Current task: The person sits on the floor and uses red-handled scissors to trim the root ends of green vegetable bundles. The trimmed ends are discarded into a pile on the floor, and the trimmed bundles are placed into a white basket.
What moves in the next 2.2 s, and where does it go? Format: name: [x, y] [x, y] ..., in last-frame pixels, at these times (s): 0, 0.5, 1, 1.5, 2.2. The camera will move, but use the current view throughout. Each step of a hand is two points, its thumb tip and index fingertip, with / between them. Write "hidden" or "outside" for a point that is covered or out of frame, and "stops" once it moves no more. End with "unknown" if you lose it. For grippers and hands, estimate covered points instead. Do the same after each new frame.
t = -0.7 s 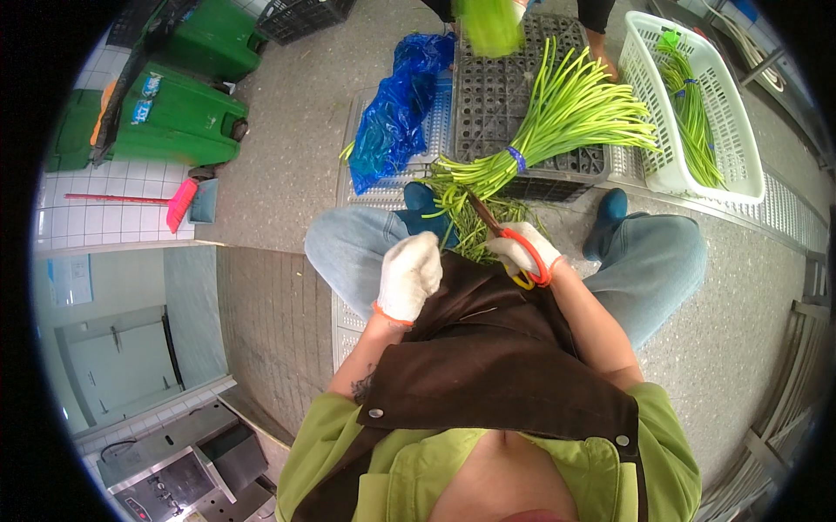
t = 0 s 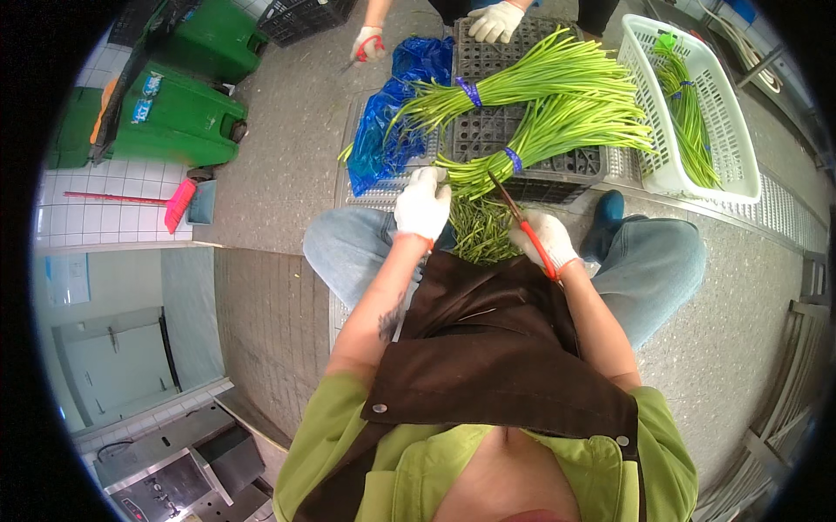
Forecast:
red-handled scissors: [524, 224] [523, 221] [524, 218] [518, 224] [557, 165]
left hand: [447, 186]/[438, 174] [449, 187]/[443, 187] [479, 190]/[485, 190] [373, 163]/[383, 174] [521, 264]/[519, 255]
right hand: [512, 233]/[519, 230] [515, 222]/[518, 223] [515, 221]/[517, 221] [507, 239]/[505, 238] [560, 167]/[562, 153]

